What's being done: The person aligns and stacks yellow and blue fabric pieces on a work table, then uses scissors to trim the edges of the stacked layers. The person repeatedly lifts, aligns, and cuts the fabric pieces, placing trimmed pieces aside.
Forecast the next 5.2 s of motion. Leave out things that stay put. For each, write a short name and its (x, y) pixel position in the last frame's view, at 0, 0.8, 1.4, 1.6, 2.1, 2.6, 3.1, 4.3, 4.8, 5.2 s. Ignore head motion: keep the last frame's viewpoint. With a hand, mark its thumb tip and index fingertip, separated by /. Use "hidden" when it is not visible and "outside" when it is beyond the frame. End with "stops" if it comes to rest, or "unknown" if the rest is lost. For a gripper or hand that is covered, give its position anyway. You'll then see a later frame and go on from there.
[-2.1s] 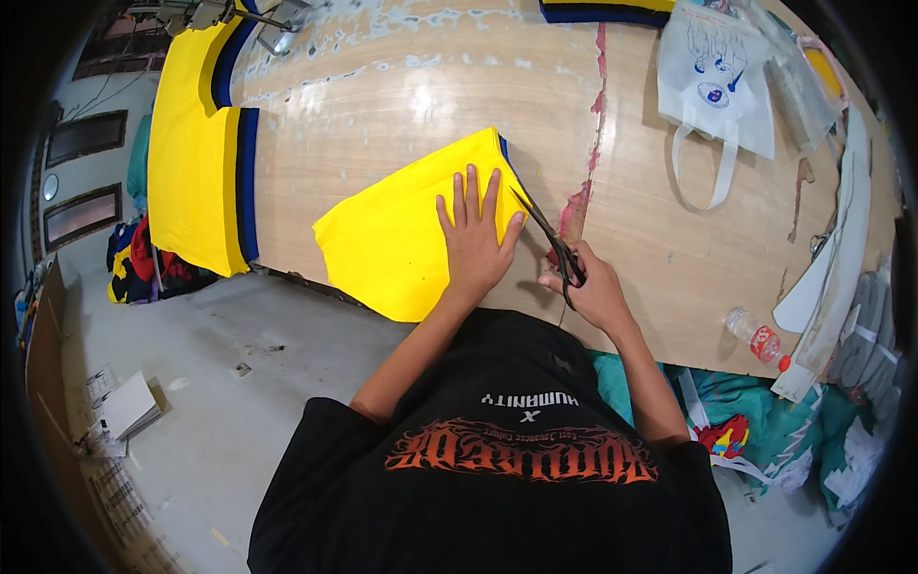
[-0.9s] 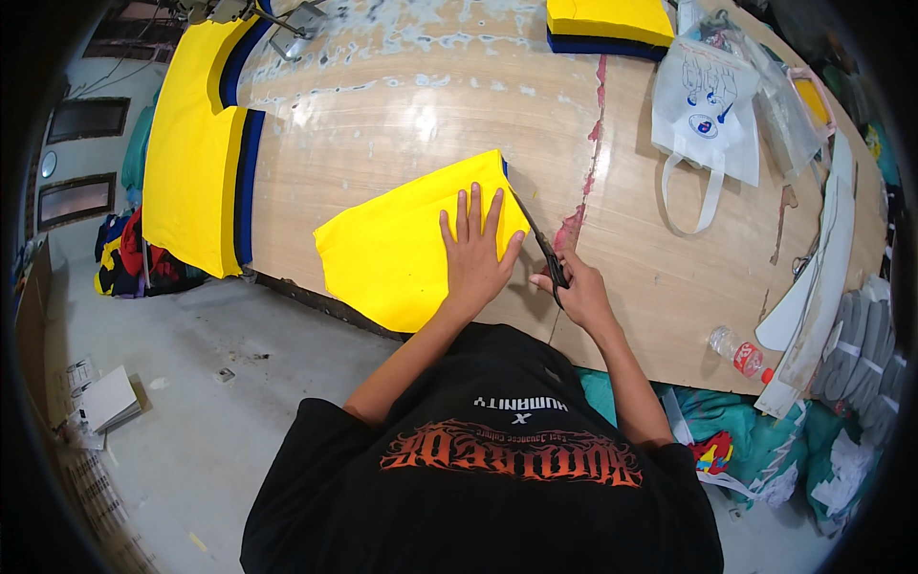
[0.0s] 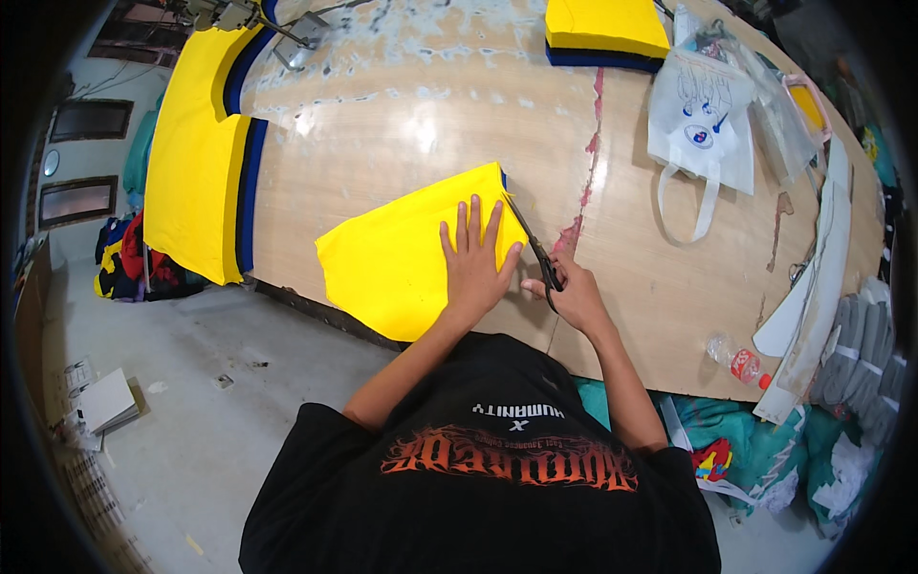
black tailor's scissors: (536, 247) (532, 237) (537, 234) (539, 232) (563, 246) (534, 240) (528, 224) (519, 205) stops
left hand: (517, 246)/(498, 204) (516, 248)/(497, 206) (515, 241)/(496, 201) (497, 215)/(480, 178) (491, 175)/(484, 160) (494, 180)/(484, 165) stops
right hand: (524, 282)/(546, 272) (522, 271)/(545, 254) (525, 264)/(551, 254) (524, 265)/(560, 247) (545, 284)/(580, 282) (524, 275)/(554, 288) (506, 255)/(551, 263) (501, 241)/(545, 236) (491, 238)/(536, 242) (491, 237)/(537, 235)

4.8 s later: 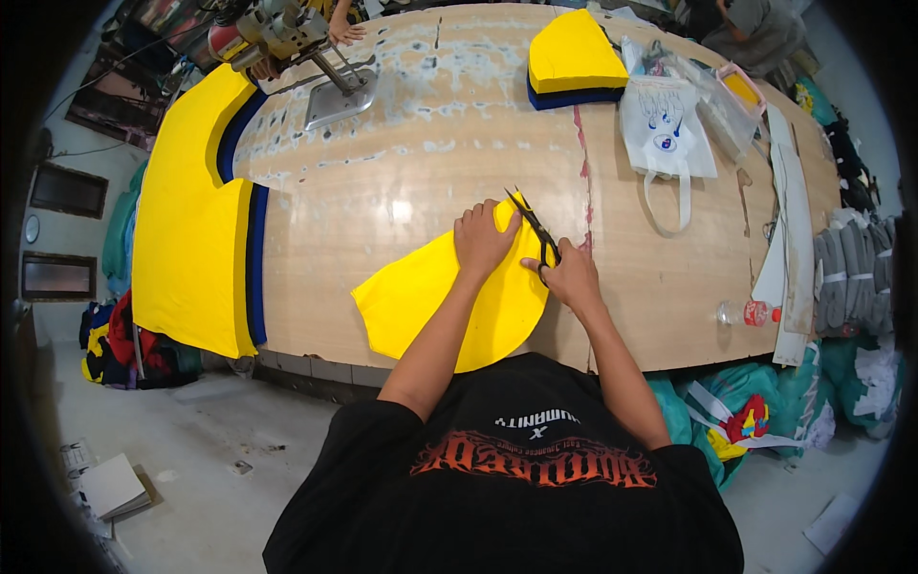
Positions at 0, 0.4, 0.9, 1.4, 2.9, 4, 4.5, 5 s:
black tailor's scissors: (538, 230) (537, 229) (538, 229) (606, 271) (615, 298) stops
left hand: (516, 214)/(495, 208) (513, 212)/(493, 206) (516, 210)/(493, 208) (484, 298)/(479, 274) (464, 328)/(462, 327) (440, 351)/(449, 330) (443, 349)/(451, 330) (398, 266)/(394, 243)
right hand: (522, 263)/(558, 261) (521, 263)/(557, 255) (523, 260)/(554, 260) (597, 302)/(623, 297) (477, 362)/(485, 350) (495, 350)/(498, 337) (498, 353)/(505, 336) (506, 351)/(532, 340)

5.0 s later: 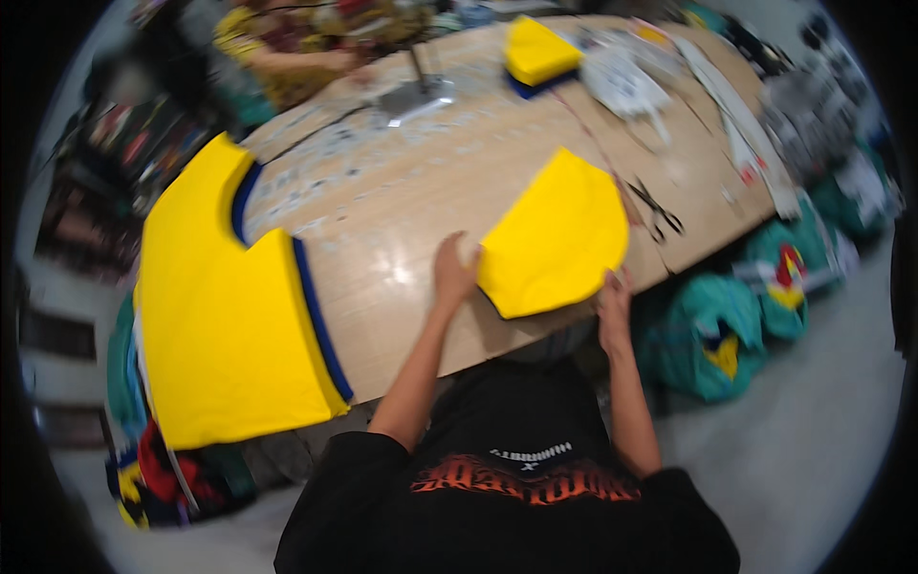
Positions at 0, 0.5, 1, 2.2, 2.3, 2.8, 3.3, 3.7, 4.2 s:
yellow and blue sleeve fabric stack: (556, 240) (574, 228) (592, 215) (574, 220) stops
large yellow and blue shirt panel stack: (222, 316) (222, 316) (222, 316) (237, 336) (240, 343) (236, 339) (222, 321) (235, 322) (252, 306)
left hand: (485, 250)/(468, 236) (500, 264)/(505, 266) (536, 213)/(541, 218) (301, 399)/(317, 387) (300, 399)/(315, 386) (300, 393)/(315, 380) (307, 388)/(319, 377) (327, 385)/(342, 372) (365, 368)/(381, 358)
right hand: (611, 276)/(619, 269) (609, 249)/(619, 235) (656, 237)/(661, 213) (330, 312)/(353, 306) (313, 314)/(346, 304) (305, 321)/(317, 318) (309, 319)/(316, 326) (332, 314)/(339, 318) (375, 295)/(379, 296)

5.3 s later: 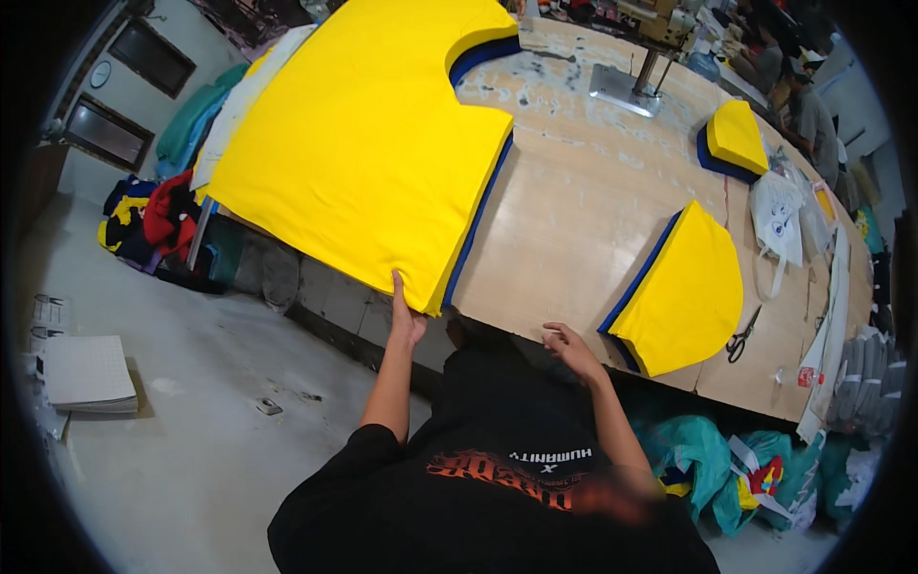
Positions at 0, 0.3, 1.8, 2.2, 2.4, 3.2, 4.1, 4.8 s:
large yellow and blue shirt panel stack: (369, 143) (369, 133) (365, 134) (364, 149) (375, 140) (405, 143) stops
left hand: (390, 274)/(416, 268) (401, 269)/(424, 264) (450, 275)/(471, 276) (483, 290)/(506, 292) (484, 291)/(503, 297) (672, 440)/(671, 436) (704, 358)/(699, 338) (684, 333)/(673, 329)
right hand: (544, 334)/(543, 328) (491, 301)/(496, 298) (460, 275)/(462, 274) (496, 291)/(497, 289) (495, 293)/(496, 290) (700, 372)/(696, 361) (704, 406)/(702, 394) (700, 371)/(695, 360)

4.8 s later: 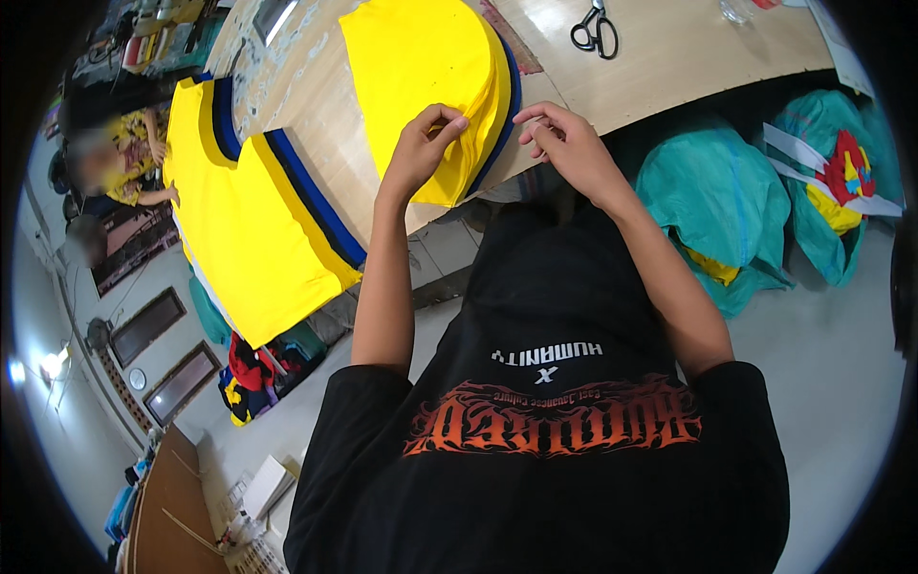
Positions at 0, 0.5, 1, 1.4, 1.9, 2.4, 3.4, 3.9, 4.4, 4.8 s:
yellow fabric scrap strips: hidden hidden hidden hidden hidden hidden (588, 206) (523, 153) (513, 154) (525, 142)
left hand: (466, 121)/(463, 124) (468, 118)/(468, 121) (473, 112)/(477, 117) (477, 117)/(477, 120) (479, 116)/(481, 118) (481, 115)/(480, 118) (493, 120)/(479, 112) (477, 115)/(472, 116) stops
right hand: (535, 130)/(520, 124) (491, 157)/(482, 147) (486, 150)/(492, 142) (483, 153)/(492, 148) (485, 154)/(494, 146) (494, 149)/(498, 151) (613, 129)/(611, 129) (503, 141)/(506, 133) (490, 149)/(501, 144) (511, 134)/(518, 133)

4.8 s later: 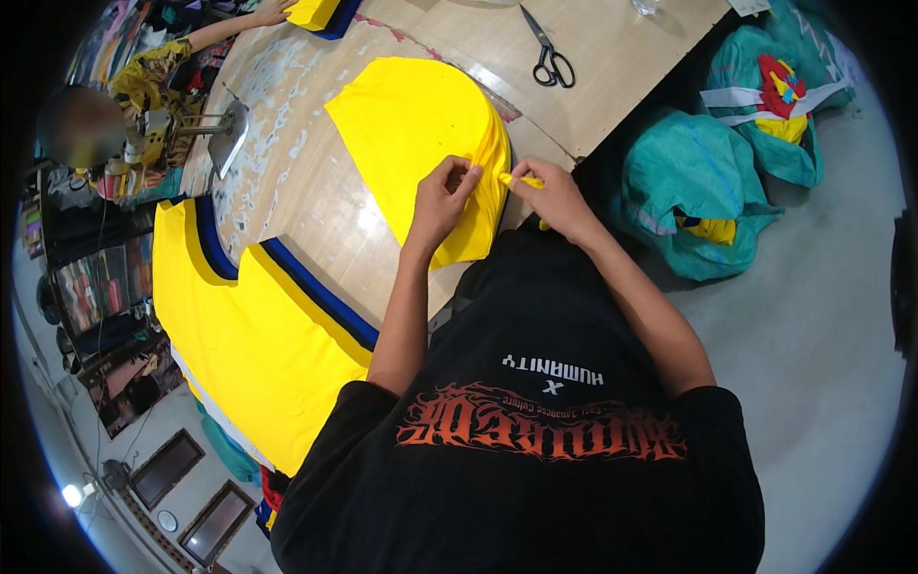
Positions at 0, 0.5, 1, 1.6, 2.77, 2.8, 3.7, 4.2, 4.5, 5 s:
yellow fabric scrap strips: (528, 182) (611, 101) (546, 197) (526, 188) (521, 189) (520, 189) (515, 176) (527, 173) (526, 159) (525, 97)
left hand: (479, 170)/(471, 176) (514, 171)/(483, 164) (483, 175)/(467, 169) (480, 173)/(469, 170) (483, 176)/(477, 170) (483, 177)/(476, 171) (484, 176)/(478, 171) (504, 183)/(490, 171) (511, 179)/(491, 167) (484, 168)/(472, 171)
right hand: (514, 178)/(518, 176) (634, 97)/(632, 99) (533, 177)/(533, 173) (509, 188)/(508, 182) (500, 189)/(500, 181) (498, 188)/(500, 181) (495, 176)/(506, 167) (512, 170)/(516, 170) (513, 155)/(519, 159) (565, 94)/(563, 96)

